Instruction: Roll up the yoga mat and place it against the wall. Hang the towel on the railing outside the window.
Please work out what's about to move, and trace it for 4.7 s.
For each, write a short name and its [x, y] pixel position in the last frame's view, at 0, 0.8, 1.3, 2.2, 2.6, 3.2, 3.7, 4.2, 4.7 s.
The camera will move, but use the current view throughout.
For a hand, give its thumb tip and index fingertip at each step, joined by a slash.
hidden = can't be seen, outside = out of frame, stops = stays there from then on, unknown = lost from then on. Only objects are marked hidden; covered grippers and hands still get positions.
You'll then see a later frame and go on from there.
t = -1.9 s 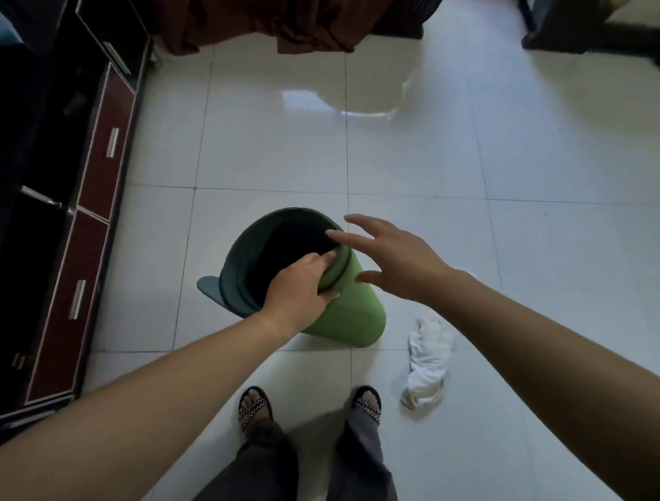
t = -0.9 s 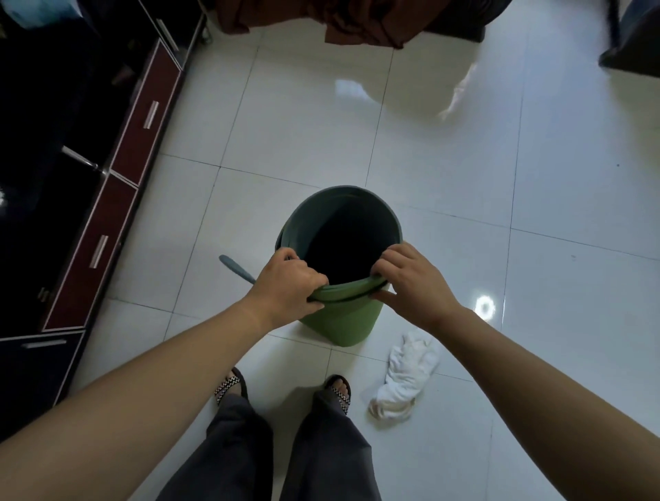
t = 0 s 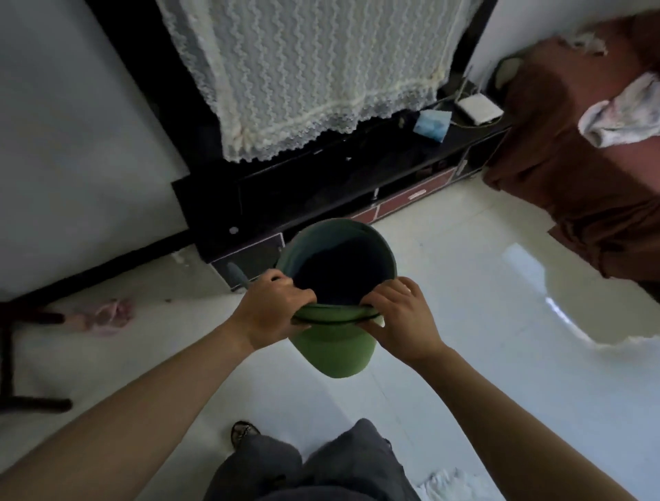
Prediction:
green rolled yoga mat: [336, 300] [41, 332] [22, 293] [20, 285] [17, 284] [8, 280] [11, 288] stops
left hand: [304, 333]/[305, 313] outside outside outside outside outside outside outside outside
right hand: [362, 326]/[364, 305] [18, 303]/[9, 283] outside outside outside outside outside outside outside/[15, 239]

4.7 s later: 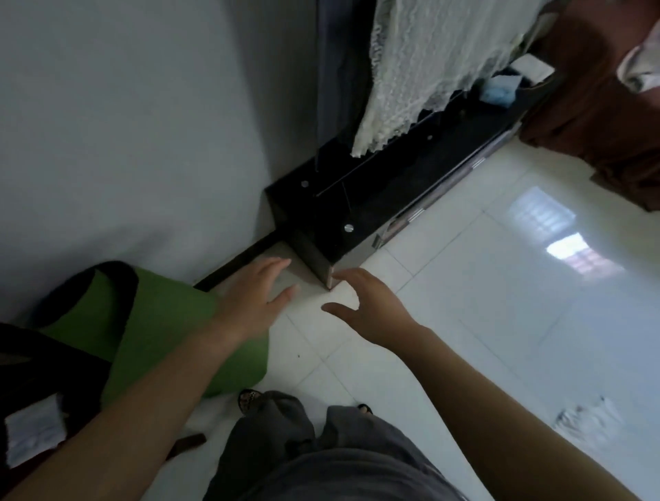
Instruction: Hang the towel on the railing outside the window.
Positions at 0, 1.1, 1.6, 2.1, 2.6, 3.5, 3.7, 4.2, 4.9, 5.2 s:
white towel: [588, 424] [588, 424] [588, 424] [588, 424] [588, 424] [588, 424] [590, 432] outside outside outside
left hand: [299, 283]/[289, 257] [569, 251]/[567, 239] outside outside outside [590, 423]/[585, 415] [585, 418]/[580, 412] outside outside outside
right hand: [321, 302]/[331, 271] [593, 282]/[605, 278] outside outside outside [584, 438]/[599, 449] [580, 439]/[592, 445] outside outside outside

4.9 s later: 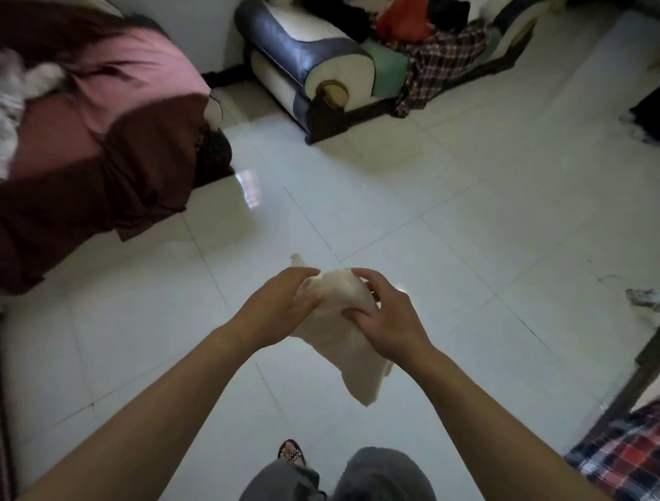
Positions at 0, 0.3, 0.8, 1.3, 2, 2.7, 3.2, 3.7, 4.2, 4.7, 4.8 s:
white towel: [342, 329] [350, 288] [420, 180] [364, 127] [303, 28] outside outside outside outside outside outside
left hand: [322, 289]/[322, 271] [334, 242]/[330, 241] [418, 123]/[417, 120] [345, 80]/[341, 73] [276, 1]/outside outside outside outside outside outside outside
right hand: [346, 305]/[348, 271] [350, 256]/[351, 225] [432, 142]/[432, 130] [368, 84]/[365, 82] outside outside outside outside outside outside outside

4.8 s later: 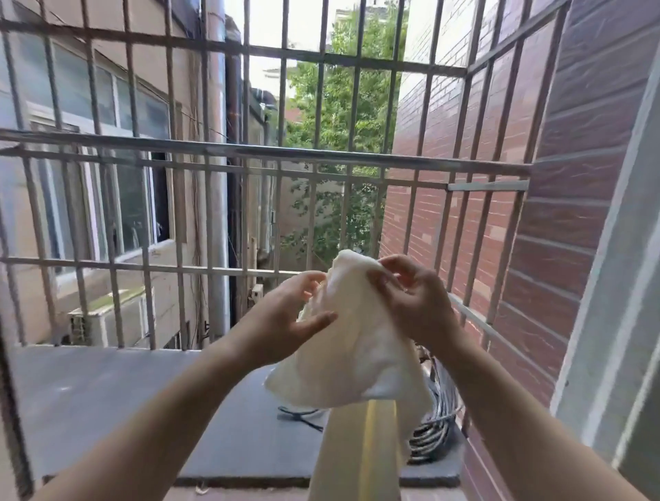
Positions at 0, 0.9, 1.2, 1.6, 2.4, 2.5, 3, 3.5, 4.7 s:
white towel: [353, 356] [352, 205] [356, 189] [354, 192] [346, 192] [344, 195] [365, 185] [357, 192] [374, 192]
left hand: [337, 314]/[328, 276] [334, 158]/[334, 136] [352, 135]/[346, 98] [360, 135]/[358, 115] [353, 133]/[350, 120] [351, 134]/[349, 121] [361, 119]/[361, 112] [359, 131]/[358, 125] [340, 126]/[340, 121]
right hand: [370, 269]/[369, 275] [375, 130]/[374, 135] [372, 105]/[369, 111] [363, 116]/[363, 119] [350, 156]/[357, 135] [352, 156]/[358, 144] [365, 118]/[365, 115] [363, 148]/[366, 133] [372, 143]/[373, 133]

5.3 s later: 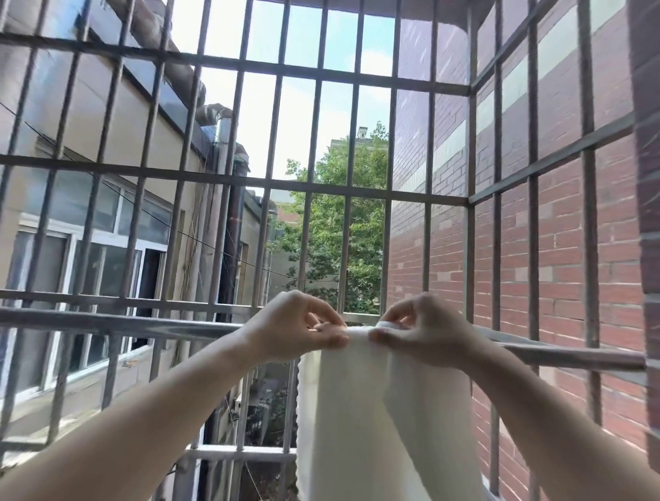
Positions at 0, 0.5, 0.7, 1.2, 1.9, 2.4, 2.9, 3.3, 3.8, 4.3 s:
white towel: [382, 413] [296, 404] [304, 412] [328, 416] [310, 420] [320, 428] [323, 436] [310, 440] [298, 454] [299, 438]
left hand: [349, 341]/[347, 328] [278, 305]/[283, 301] [309, 314]/[312, 298] [345, 329]/[341, 326] [342, 331]/[339, 323] [354, 311]/[327, 339] [369, 323]/[342, 338] [342, 325]/[323, 337] [277, 332]/[270, 324] [222, 322]/[222, 320]
right hand: [368, 330]/[380, 332] [371, 304]/[371, 306] [367, 310]/[369, 308] [398, 303]/[400, 303] [379, 352]/[380, 334] [407, 335]/[415, 335] [446, 319]/[448, 317] [394, 354]/[396, 340] [341, 354]/[346, 326] [340, 325]/[342, 322]

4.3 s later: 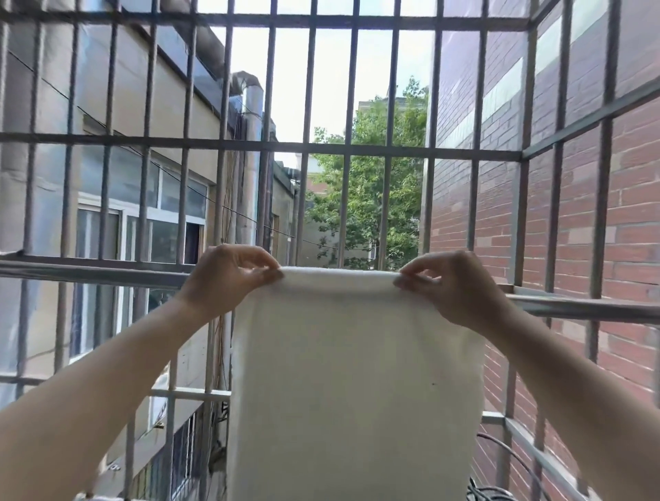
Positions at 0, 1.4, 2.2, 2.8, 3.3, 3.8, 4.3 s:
white towel: [356, 384] [373, 369] [378, 385] [375, 387] [372, 381] [367, 381] [360, 405]
left hand: [281, 278]/[282, 276] [289, 270]/[289, 268] [363, 283]/[348, 291] [272, 274]/[275, 275] [246, 270]/[243, 273] [326, 278]/[316, 288] [325, 283]/[318, 282]
right hand: [395, 281]/[396, 277] [414, 264]/[413, 256] [459, 288]/[460, 284] [341, 298]/[350, 283] [312, 290]/[317, 275] [364, 297]/[385, 288] [389, 310]/[395, 282]

